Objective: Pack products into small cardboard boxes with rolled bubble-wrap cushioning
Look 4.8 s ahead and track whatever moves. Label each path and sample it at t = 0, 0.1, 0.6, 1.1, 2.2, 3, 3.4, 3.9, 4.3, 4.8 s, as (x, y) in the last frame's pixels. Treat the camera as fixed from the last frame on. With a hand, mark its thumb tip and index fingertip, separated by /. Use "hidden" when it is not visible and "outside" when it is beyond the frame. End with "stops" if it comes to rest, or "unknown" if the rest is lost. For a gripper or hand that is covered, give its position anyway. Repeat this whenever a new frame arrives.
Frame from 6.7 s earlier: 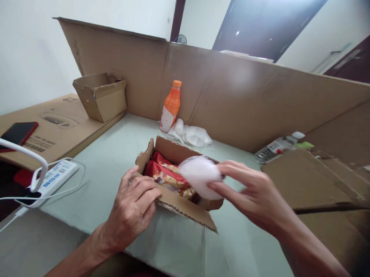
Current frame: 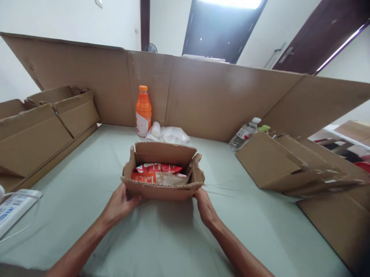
cardboard box with red and orange snack packs: (163, 177) (159, 165) (165, 165) (163, 164) (156, 164) stops
bubble wrap piece: (175, 135) (175, 135) (171, 131) (192, 128) (201, 189) (194, 223) (198, 227) (199, 220) (196, 222) (195, 215)
left hand: (140, 193)/(138, 181) (140, 180)/(136, 168) (137, 181)/(136, 174) (137, 183)/(135, 175) (144, 223)/(148, 213) (171, 253)/(181, 258) (179, 250)/(190, 239) (181, 240)/(190, 227) (181, 231)/(185, 235) (188, 244)/(192, 218)
right hand: (193, 181)/(180, 178) (189, 173)/(178, 172) (168, 134)/(164, 127) (191, 132)/(196, 129) (216, 192)/(215, 195) (207, 192)/(204, 184) (220, 242)/(212, 225) (210, 251)/(203, 231) (208, 224)/(198, 218) (204, 250)/(193, 241)

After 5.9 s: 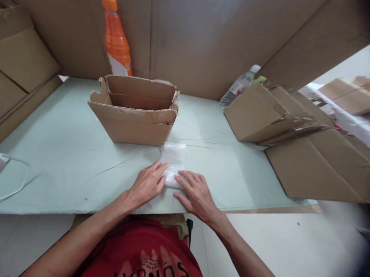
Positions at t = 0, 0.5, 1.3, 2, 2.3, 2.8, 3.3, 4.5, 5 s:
cardboard box with red and orange snack packs: (138, 113) (138, 113) (138, 113) (140, 134) (137, 143) (138, 136) (163, 134) (55, 66) (59, 74)
bubble wrap piece: (173, 165) (167, 172) (165, 184) (206, 89) (135, 147) (133, 148) (133, 148) hidden hidden
left hand: (163, 175)/(170, 167) (159, 178)/(164, 171) (157, 186)/(159, 163) (115, 156)/(125, 155) (100, 175)/(113, 172) (91, 168)/(71, 146) (133, 166)/(120, 145) (65, 97)/(58, 92) (71, 106)/(57, 99)
right hand: (176, 191)/(174, 179) (177, 190)/(175, 178) (171, 187)/(168, 184) (197, 112)/(203, 105) (141, 143)/(147, 147) (200, 131)/(199, 130) (177, 146)/(180, 146) (74, 98)/(81, 83) (118, 145)/(116, 134)

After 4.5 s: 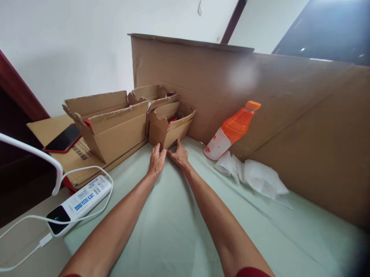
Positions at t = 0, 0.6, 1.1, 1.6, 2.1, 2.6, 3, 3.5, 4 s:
cardboard box with white carton: outside outside outside outside outside (247, 220) (240, 204) (239, 205) (269, 220)
bubble wrap piece: (263, 179) (263, 179) (263, 179) (263, 179) (263, 179) (263, 179) (271, 175) (357, 264) outside
left hand: (164, 149)/(159, 142) (165, 159)/(157, 148) (207, 270)/(209, 242) unknown
right hand: (166, 149)/(176, 139) (196, 240)/(194, 216) outside unknown

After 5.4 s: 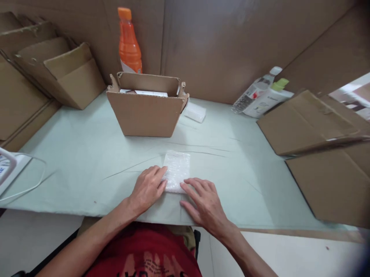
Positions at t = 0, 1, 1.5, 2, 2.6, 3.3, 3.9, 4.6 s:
bubble wrap piece: (176, 172) (171, 190) (180, 164) (221, 89) (181, 181) stops
bubble wrap piece: (195, 112) (195, 112) (195, 112) (195, 112) (195, 112) (191, 153) (135, 198) (122, 227)
left hand: (163, 180)/(168, 170) (156, 192)/(156, 169) (152, 163)/(152, 148) (141, 144)/(140, 131) (143, 143)/(142, 136) (154, 156)/(154, 141) (140, 189)/(149, 180) (125, 216)/(127, 203)
right hand: (185, 194)/(181, 185) (175, 197)/(176, 177) (186, 164)/(184, 164) (221, 88)/(222, 89) (201, 115)/(205, 108) (211, 148)/(204, 152) (147, 203)/(147, 182) (160, 147)/(156, 151)

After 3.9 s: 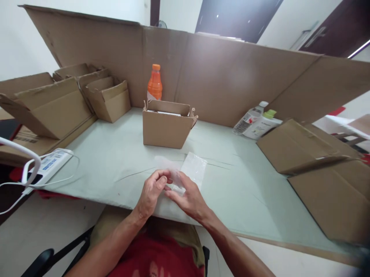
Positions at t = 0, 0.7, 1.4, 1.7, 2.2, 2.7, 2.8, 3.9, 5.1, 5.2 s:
bubble wrap piece: (194, 171) (194, 171) (187, 187) (188, 192) (148, 213) (150, 191) (151, 186) (151, 178) (152, 174) (153, 174)
bubble wrap piece: (169, 173) (158, 194) (149, 181) (149, 181) (149, 181) (146, 177) (148, 174) (148, 171) (150, 168) (150, 168)
left hand: (165, 177)/(168, 175) (149, 201)/(148, 195) (136, 206)/(135, 191) (170, 210)/(177, 209) (124, 241)/(136, 243) (132, 205)/(142, 199) (139, 186)/(148, 173) (137, 195)/(146, 175) (140, 174)/(137, 164) (142, 178)/(136, 167)
right hand: (168, 190)/(168, 176) (177, 152)/(173, 155) (205, 168)/(204, 163) (202, 165)/(201, 166) (163, 167)/(162, 168) (155, 182)/(150, 183) (160, 177)/(154, 176) (158, 192)/(152, 184) (162, 183)/(157, 178) (162, 181)/(158, 176)

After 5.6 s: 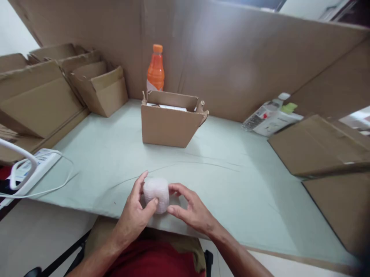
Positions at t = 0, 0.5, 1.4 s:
bubble wrap piece: (156, 194) (172, 193) (199, 109)
bubble wrap piece: (156, 194) (171, 193) (200, 110)
left hand: (156, 198)/(146, 174) (165, 200)/(159, 174) (154, 153)/(157, 143)
right hand: (165, 207)/(163, 192) (177, 189)/(175, 183) (201, 105)/(204, 105)

